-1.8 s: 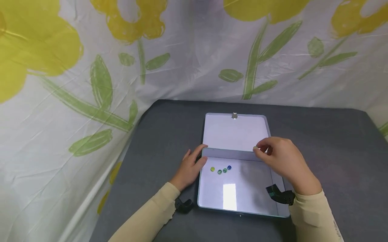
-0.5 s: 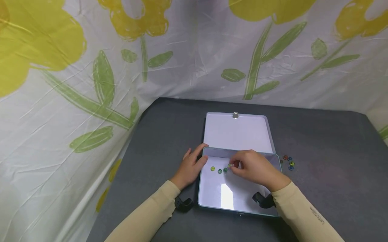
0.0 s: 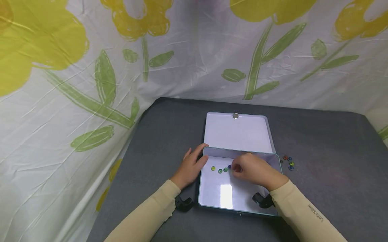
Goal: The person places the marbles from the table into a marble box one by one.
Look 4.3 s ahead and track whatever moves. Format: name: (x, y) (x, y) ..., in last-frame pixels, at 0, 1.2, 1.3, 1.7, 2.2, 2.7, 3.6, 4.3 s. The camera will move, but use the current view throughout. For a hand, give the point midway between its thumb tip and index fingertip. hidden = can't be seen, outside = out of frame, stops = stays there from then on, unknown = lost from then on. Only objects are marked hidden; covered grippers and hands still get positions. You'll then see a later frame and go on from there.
blue glass marble: (291, 167) (291, 167) (291, 167) hidden hidden hidden (290, 166) (291, 158)
right hand: (230, 172) (228, 171) (229, 170) (242, 159) (273, 151) (283, 162) (285, 166) (285, 159)

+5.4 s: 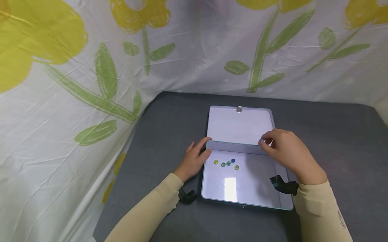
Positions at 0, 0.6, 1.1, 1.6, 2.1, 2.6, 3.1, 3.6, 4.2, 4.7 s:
blue glass marble: (261, 141) (237, 142) (231, 155) (233, 159) (234, 160) (234, 162) (236, 164) (238, 167) stops
right hand: (257, 144) (233, 145) (226, 159) (228, 163) (231, 164) (228, 164) (228, 163) (246, 150) (273, 147) (280, 154)

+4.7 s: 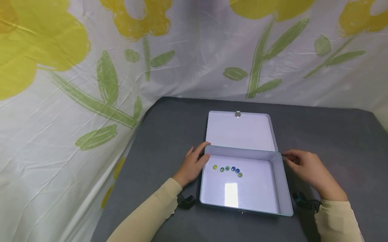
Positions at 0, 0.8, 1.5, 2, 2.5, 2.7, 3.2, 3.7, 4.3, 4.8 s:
green glass marble: hidden hidden hidden (292, 160) (281, 152) (276, 149) (256, 149) (243, 153) (236, 163) (236, 168)
right hand: (279, 158) (279, 164) (281, 164) (288, 160) (276, 154) (271, 151) (252, 152) (239, 156) (233, 167) (233, 172)

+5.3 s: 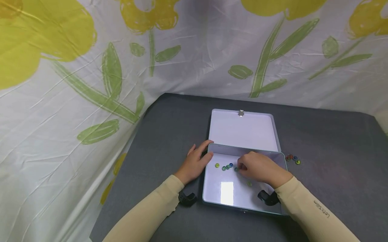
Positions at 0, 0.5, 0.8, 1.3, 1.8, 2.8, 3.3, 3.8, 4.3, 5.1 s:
yellow-green glass marble: (298, 162) (298, 162) (298, 162) (298, 162) (298, 162) (298, 162) (298, 162) (298, 163) (298, 164) (284, 150)
right hand: (237, 171) (236, 170) (234, 166) (240, 160) (258, 151) (294, 157) (294, 162) (294, 163) (294, 164) (280, 152)

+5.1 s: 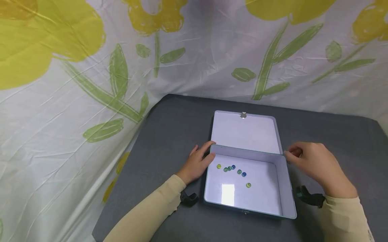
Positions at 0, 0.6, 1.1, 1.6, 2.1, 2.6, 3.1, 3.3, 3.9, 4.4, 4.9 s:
yellow-green glass marble: (286, 153) (263, 153) (245, 154) (239, 162) (238, 166) (238, 169) stops
right hand: (281, 154) (258, 156) (242, 156) (235, 164) (235, 168) (235, 170) (233, 170) (230, 168) (240, 162) (255, 157) (273, 152)

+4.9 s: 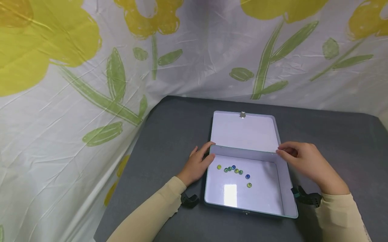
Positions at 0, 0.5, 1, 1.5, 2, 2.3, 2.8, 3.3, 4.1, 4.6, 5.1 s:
dark green glass marble: (290, 160) (290, 160) (290, 160) (290, 160) (290, 160) (291, 157) (286, 149) (270, 149) (241, 163) (238, 169) (239, 171)
right hand: (273, 151) (285, 152) (286, 158) (285, 162) (285, 161) (286, 157) (282, 151) (267, 153) (237, 166) (235, 171) (237, 174)

